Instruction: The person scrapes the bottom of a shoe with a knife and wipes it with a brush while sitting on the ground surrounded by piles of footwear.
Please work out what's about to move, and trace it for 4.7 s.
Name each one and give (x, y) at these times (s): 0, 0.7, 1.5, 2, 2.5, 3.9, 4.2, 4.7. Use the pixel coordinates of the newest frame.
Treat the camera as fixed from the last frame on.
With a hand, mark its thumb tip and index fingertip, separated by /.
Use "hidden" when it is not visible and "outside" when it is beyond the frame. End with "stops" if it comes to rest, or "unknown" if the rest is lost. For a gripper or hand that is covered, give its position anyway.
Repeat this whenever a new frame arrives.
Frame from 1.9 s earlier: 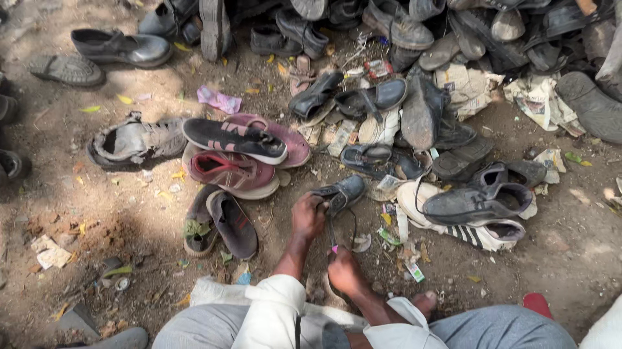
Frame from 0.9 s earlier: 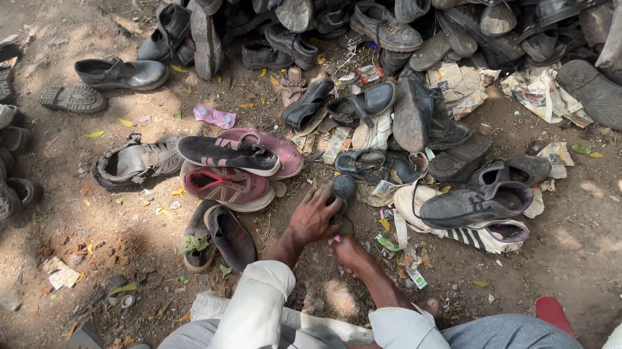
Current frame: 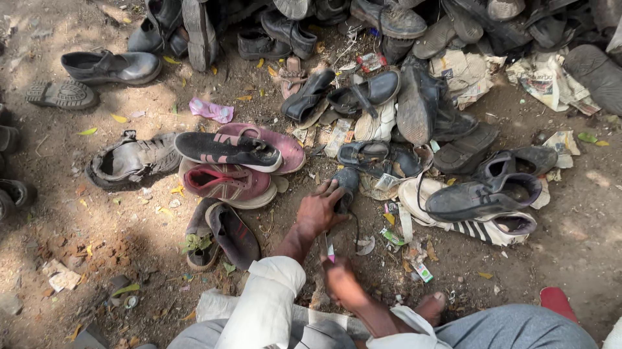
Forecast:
pink-handled knife: (330, 255) (338, 245) (353, 235) (353, 252) (362, 233) (357, 233) (354, 242) (362, 225)
small black shoe with brown inner sole: (342, 191) (339, 186) (324, 192) (327, 192) (319, 211) (321, 202) (319, 208) (323, 211)
left hand: (351, 216)/(345, 183) (359, 201)/(339, 175) (350, 209)/(348, 196) (353, 194)/(350, 186) (342, 196)/(332, 190) (348, 186)/(342, 187) (348, 182)/(341, 183) (349, 197)/(312, 182)
right hand: (323, 254)/(322, 271) (331, 238)/(326, 244) (353, 242)/(355, 254) (347, 255)/(349, 267) (360, 239)/(369, 250) (355, 239)/(356, 256) (349, 248)/(349, 261) (360, 232)/(358, 241)

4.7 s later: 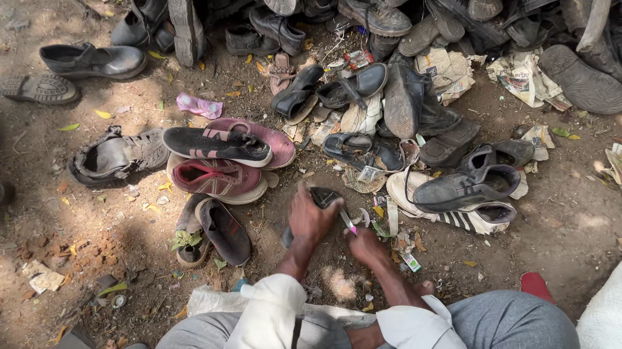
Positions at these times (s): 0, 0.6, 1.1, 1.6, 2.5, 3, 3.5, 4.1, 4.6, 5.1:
pink-handled knife: (351, 227) (342, 217) (336, 233) (335, 249) (325, 241) (320, 242) (318, 241) (320, 271) (346, 232) (345, 233)
small black shoe with brown inner sole: (313, 213) (309, 209) (308, 212) (307, 216) (303, 205) (303, 208) (297, 205) (297, 206) (310, 216) (312, 218)
left hand: (338, 199)/(302, 186) (322, 201)/(321, 203) (327, 202)/(326, 198) (325, 203)/(321, 200) (319, 213)/(306, 202) (318, 204)/(307, 204) (313, 199)/(304, 203) (302, 187)/(298, 196) (309, 206)/(296, 209) (335, 214)/(328, 203)
right hand: (349, 234)/(348, 243) (340, 223)/(338, 229) (331, 241)/(332, 250) (330, 255)/(327, 260) (330, 244)/(340, 261) (319, 247)/(321, 264) (318, 243)/(325, 257) (329, 275)/(320, 282) (349, 245)/(354, 255) (345, 236)/(349, 246)

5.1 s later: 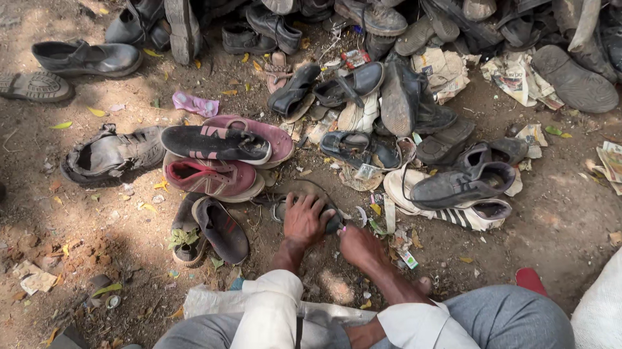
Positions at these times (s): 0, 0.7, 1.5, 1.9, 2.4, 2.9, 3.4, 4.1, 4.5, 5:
pink-handled knife: (342, 228) (334, 236) (334, 225) (335, 223) (334, 223) (334, 225) (323, 251) (317, 251) (326, 267) (374, 223)
small black shoe with brown inner sole: (309, 213) (307, 215) (304, 214) (307, 212) (306, 215) (309, 211) (311, 209) (312, 211) (316, 208) (307, 227)
left hand: (332, 208)/(325, 198) (328, 237)/(317, 199) (321, 221)/(305, 194) (322, 209)/(306, 186) (316, 198)/(311, 193) (315, 191)/(309, 190) (316, 189)/(308, 190) (317, 192)/(310, 192) (313, 192)/(310, 191) (275, 186)/(268, 187)
right hand: (343, 231)/(346, 240) (334, 244)/(337, 254) (335, 231)/(338, 239) (335, 229)/(339, 238) (334, 231)/(337, 241) (331, 234)/(332, 247) (320, 259)/(326, 273) (311, 257)/(323, 275) (325, 275)/(334, 288) (380, 234)/(383, 243)

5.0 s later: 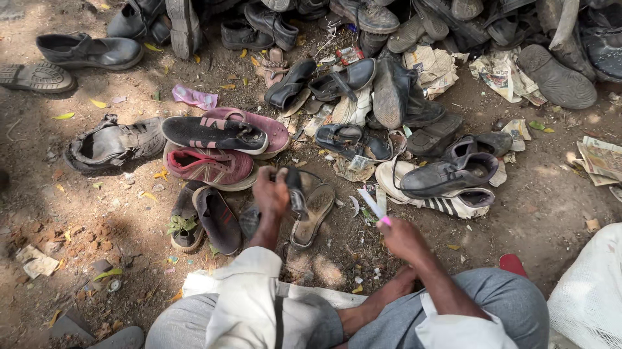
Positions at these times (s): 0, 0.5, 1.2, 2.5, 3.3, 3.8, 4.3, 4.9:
pink-handled knife: (377, 212) (344, 237) (341, 230) (334, 211) (336, 215) (357, 223) (332, 209) (334, 219)
small black shoe with brown inner sole: (312, 213) (316, 201) (314, 202) (311, 208) (311, 208) (311, 208) (296, 194) (280, 191)
black leather shoe upper: (292, 192) (292, 215) (290, 215) (293, 182) hidden hidden hidden hidden
left hand: (283, 173)/(276, 173) (320, 209)/(319, 203) (320, 227)/(312, 194) (291, 192)/(295, 185) (126, 317)/(114, 303) (324, 230)/(306, 211) (301, 199)/(275, 182) (274, 178)/(260, 167)
right hand: (383, 223)/(385, 233) (346, 240)/(341, 243) (342, 234)/(337, 234) (351, 224)/(342, 216) (342, 229)/(341, 212) (354, 224)/(358, 214) (342, 221)/(338, 212) (336, 226)/(334, 220)

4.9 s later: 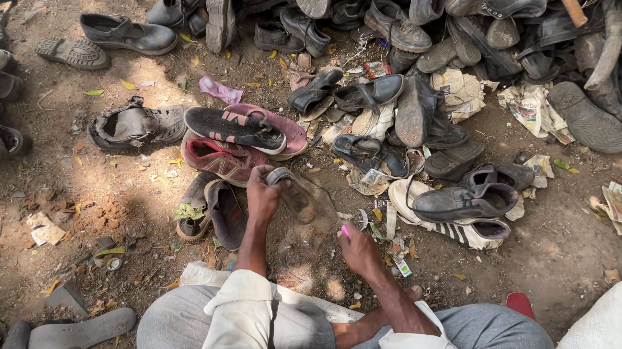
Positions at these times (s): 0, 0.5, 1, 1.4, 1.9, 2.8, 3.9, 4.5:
pink-handled knife: (343, 228) (350, 218) (353, 213) (375, 214) (485, 176) (379, 238) (331, 221) (332, 222)
small black shoe with brown inner sole: (293, 194) (300, 194) outside hidden hidden hidden hidden hidden
dark grey lace-up shoe: (464, 203) (464, 203) (464, 203) (464, 203) (457, 196) (332, 197) stops
left hand: (289, 180)/(276, 168) (281, 188)/(269, 181) (38, 114)/(13, 119) (326, 240)/(312, 218) (328, 234)/(320, 220) (318, 206)/(312, 195) (321, 216)/(319, 216) (322, 218)/(320, 221)
right hand: (344, 235)/(343, 229) (350, 225)/(352, 216) (354, 217)/(356, 209) (375, 218)/(379, 213) (465, 191)/(481, 181) (377, 246)/(377, 239) (343, 236)/(345, 233) (343, 241)/(342, 240)

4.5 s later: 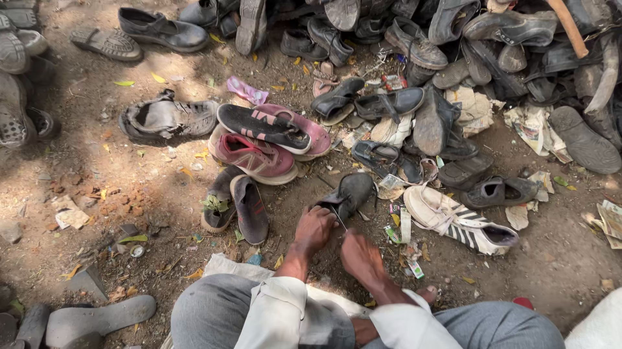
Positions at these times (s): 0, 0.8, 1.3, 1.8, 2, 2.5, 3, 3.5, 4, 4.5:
pink-handled knife: (343, 226) (343, 233) (341, 239) (335, 250) (343, 237) (352, 237) (349, 244) (357, 239) (378, 228) (373, 237)
dark grey lace-up shoe: (345, 199) (344, 198) (347, 193) (338, 191) (338, 182) (340, 179) (339, 179) (340, 188) (341, 190) (343, 192)
left hand: (336, 221)/(332, 224) (338, 222)/(335, 228) (346, 219)/(344, 220) (349, 220)/(347, 220) (352, 217)/(350, 221) (352, 218)/(348, 211) (356, 217)/(354, 212) (372, 223)/(368, 220) (370, 217)/(366, 218) (375, 220)/(372, 215)
right hand: (353, 245)/(351, 244) (345, 242)/(340, 253) (340, 248)/(334, 259) (333, 250)/(329, 258) (341, 241)/(336, 252) (350, 246)/(347, 257) (342, 254)/(341, 267) (357, 242)/(354, 250) (374, 231)/(373, 244) (369, 240)/(369, 253)

